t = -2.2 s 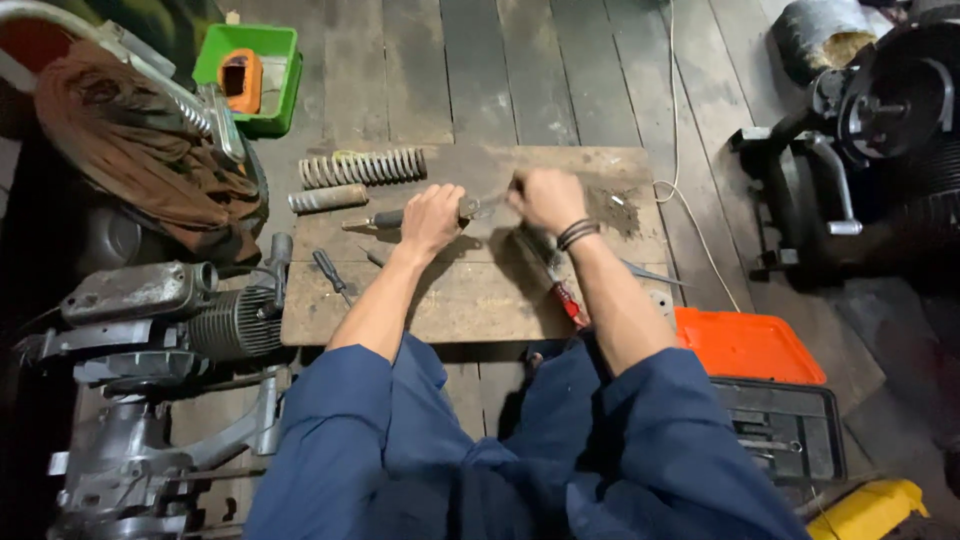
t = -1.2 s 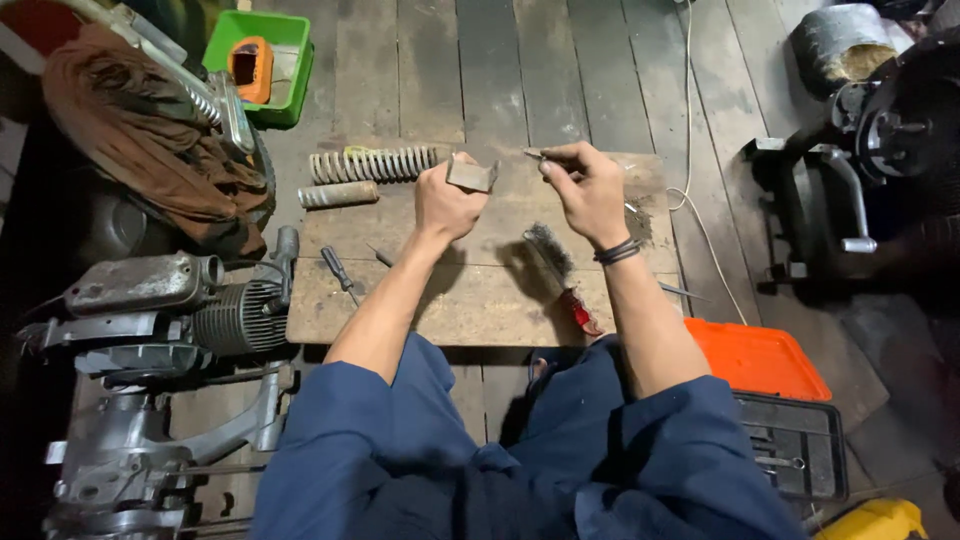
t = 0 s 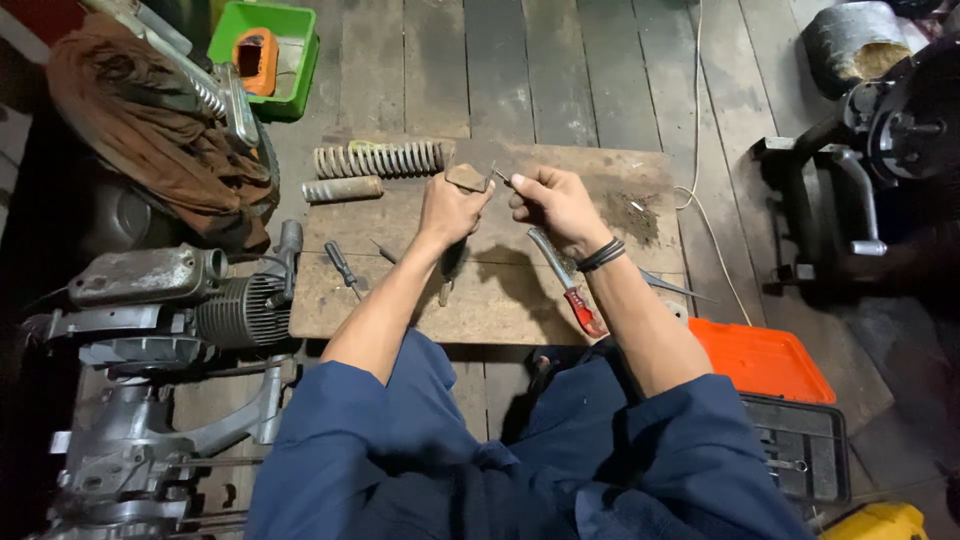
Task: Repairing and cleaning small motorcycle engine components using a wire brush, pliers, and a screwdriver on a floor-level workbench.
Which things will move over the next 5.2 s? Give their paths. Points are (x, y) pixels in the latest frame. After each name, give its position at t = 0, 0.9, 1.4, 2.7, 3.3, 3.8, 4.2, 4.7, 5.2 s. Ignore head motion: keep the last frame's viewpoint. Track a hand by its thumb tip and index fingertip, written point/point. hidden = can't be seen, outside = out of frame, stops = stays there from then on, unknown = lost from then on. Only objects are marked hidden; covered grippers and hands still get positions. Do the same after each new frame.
shock absorber damper with clevis end: (456, 228) (469, 232) (472, 235) (263, 283) (273, 295) (375, 256) (456, 260) stops
small silver metal pin: (502, 177) (506, 178) (522, 169) (513, 248) stops
black-handled screwdriver: (345, 270) (345, 270) (345, 270) (345, 270) (355, 271) (471, 195) (556, 218) (514, 202) (494, 196)
left hand: (491, 182)/(480, 192) (511, 217)/(500, 218) (510, 213)/(498, 216) (246, 220)/(250, 234) (282, 221)/(246, 203) (410, 228)/(393, 214) (503, 252)/(488, 221) (499, 234)/(479, 221) (498, 246)/(479, 213)
right hand: (512, 180)/(515, 189) (504, 182)/(509, 175) (528, 173)/(534, 172) (388, 277)/(394, 260) (364, 292)/(387, 282) (475, 191)/(465, 182) (563, 186)/(546, 174) (517, 210)/(522, 210) (501, 215)/(486, 177)

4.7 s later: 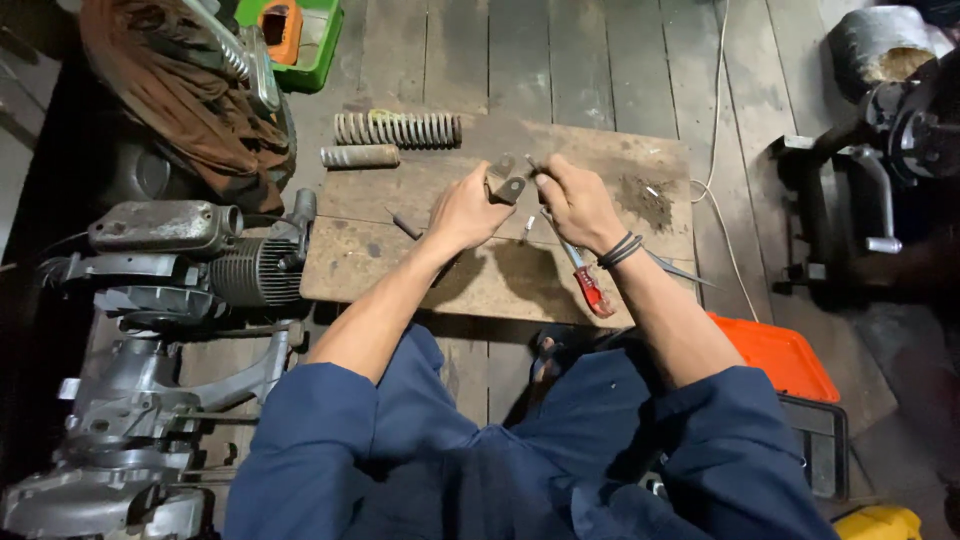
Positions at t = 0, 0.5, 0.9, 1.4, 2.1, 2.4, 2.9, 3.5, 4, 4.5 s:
shock absorber damper with clevis end: (466, 225) (470, 229) (472, 230) (474, 232) (473, 235) (475, 239) (475, 232) (493, 230) stops
black-handled screwdriver: (535, 170) (516, 162) hidden hidden hidden hidden hidden hidden hidden hidden
left hand: (519, 199)/(499, 188) (517, 212)/(499, 182) (519, 212)/(509, 189) (526, 208)/(503, 173) (525, 199)/(511, 186) (524, 203)/(502, 172) (522, 198)/(510, 185) (541, 201)/(525, 189) (539, 199)/(524, 189) (539, 195)/(524, 180)
right hand: (538, 178)/(542, 179) (522, 182)/(510, 143) (519, 183)/(511, 153) (528, 170)/(515, 145) (529, 180)/(516, 138) (536, 182)/(525, 158) (531, 174)/(521, 159) (539, 176)/(529, 158) (541, 168)/(537, 164) (540, 156)/(541, 161)

